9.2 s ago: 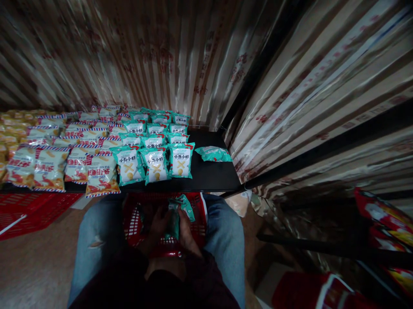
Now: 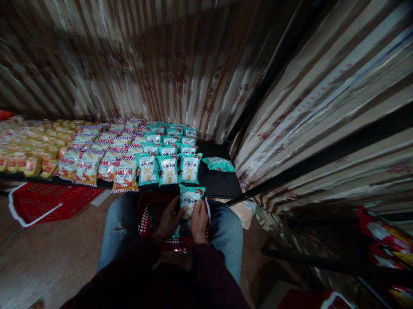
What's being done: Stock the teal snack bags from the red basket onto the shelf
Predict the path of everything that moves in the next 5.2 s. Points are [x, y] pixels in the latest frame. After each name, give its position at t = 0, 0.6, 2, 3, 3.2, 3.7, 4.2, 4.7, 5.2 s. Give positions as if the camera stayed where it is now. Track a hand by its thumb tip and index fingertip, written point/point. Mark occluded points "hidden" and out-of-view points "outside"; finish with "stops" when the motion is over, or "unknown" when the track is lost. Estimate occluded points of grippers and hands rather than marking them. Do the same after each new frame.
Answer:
teal snack bag: [190, 201] [195, 183] [193, 176] [207, 178] [213, 172] [215, 168] [218, 158] [220, 146] [220, 136]
left hand: [186, 208]/[183, 197] [189, 191]/[186, 178] [189, 187]/[189, 174] [202, 191]/[204, 177] [208, 187]/[210, 173] [212, 183]/[212, 167] [215, 174]/[214, 158] [216, 162]/[216, 146] [218, 148]/[214, 136]

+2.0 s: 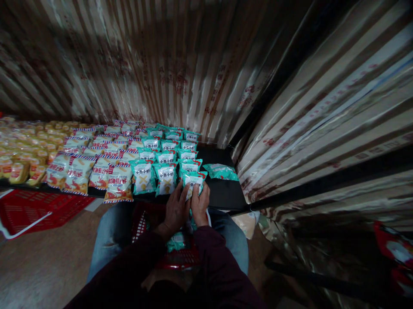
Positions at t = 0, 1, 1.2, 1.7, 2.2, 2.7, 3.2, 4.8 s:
teal snack bag: [193, 185] [208, 187] [215, 182] [217, 177] [221, 166] [222, 152] [222, 141] [208, 141]
left hand: [188, 199]/[189, 185] [203, 203]/[205, 188] [209, 200]/[212, 184] [214, 194]/[214, 177] [217, 184]/[216, 167] [218, 171]/[218, 153] [220, 155]/[216, 142] [221, 149]/[218, 148]
right hand: [197, 186]/[199, 181] [214, 189]/[214, 187] [221, 184]/[219, 184] [223, 176]/[219, 179] [228, 163]/[223, 169] [228, 148]/[226, 152] [224, 144]/[223, 143] unknown

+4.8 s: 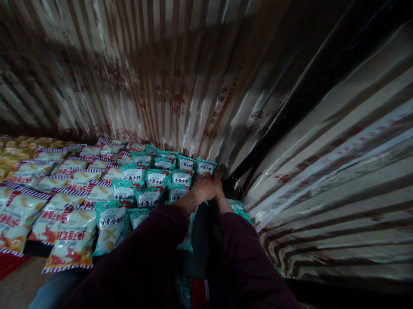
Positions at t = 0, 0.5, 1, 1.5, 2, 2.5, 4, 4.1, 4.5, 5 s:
teal snack bag: [237, 211] [237, 211] [226, 210] [215, 209] [214, 229] [213, 238] [208, 256] [208, 256] [205, 255] [203, 257]
left hand: [222, 185]/[218, 182] [214, 188]/[215, 184] [227, 212]/[229, 200] [216, 244]/[214, 218] [212, 265]/[215, 243] [211, 284]/[219, 257] [205, 298]/[199, 273] [204, 296]/[201, 277] [198, 298]/[192, 270] outside/[193, 277]

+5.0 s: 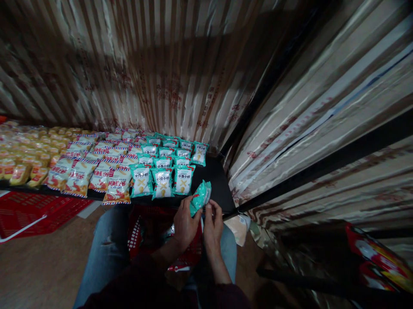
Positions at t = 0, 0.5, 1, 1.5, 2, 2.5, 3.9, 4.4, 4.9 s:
teal snack bag: [201, 197] [197, 200] [191, 216] [186, 233] [190, 224] [192, 219] [194, 217] [200, 218] [198, 223]
left hand: [199, 209]/[195, 198] [194, 208]/[192, 201] [187, 218]/[191, 210] [184, 217]/[188, 203] [185, 205]/[184, 206] [190, 211]/[189, 209] [189, 215]/[191, 212] [193, 222]/[196, 211] [188, 214]/[186, 206]
right hand: [210, 205]/[209, 201] [209, 208]/[207, 203] [200, 213]/[200, 199] [186, 225]/[186, 223] [197, 214]/[192, 217] [202, 213]/[195, 216] [197, 224]/[202, 213] [197, 223]/[203, 214] [199, 225]/[198, 218]

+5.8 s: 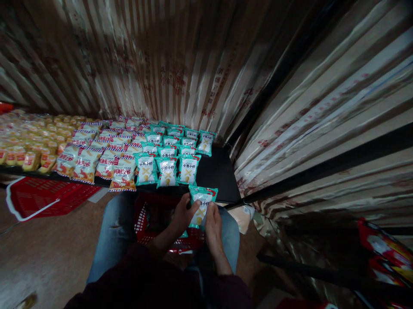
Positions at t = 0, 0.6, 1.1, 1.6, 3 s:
teal snack bag: [201, 205] [207, 198] [213, 193] [213, 184] [218, 170]
left hand: [200, 201]/[197, 198] [202, 191]/[201, 195] [206, 192]/[206, 189] [207, 186]/[206, 185] [208, 180]/[208, 171]
right hand: [211, 202]/[203, 205] [214, 199]/[207, 201] [220, 191]/[214, 196] [220, 188]/[214, 190] [224, 172]/[217, 176]

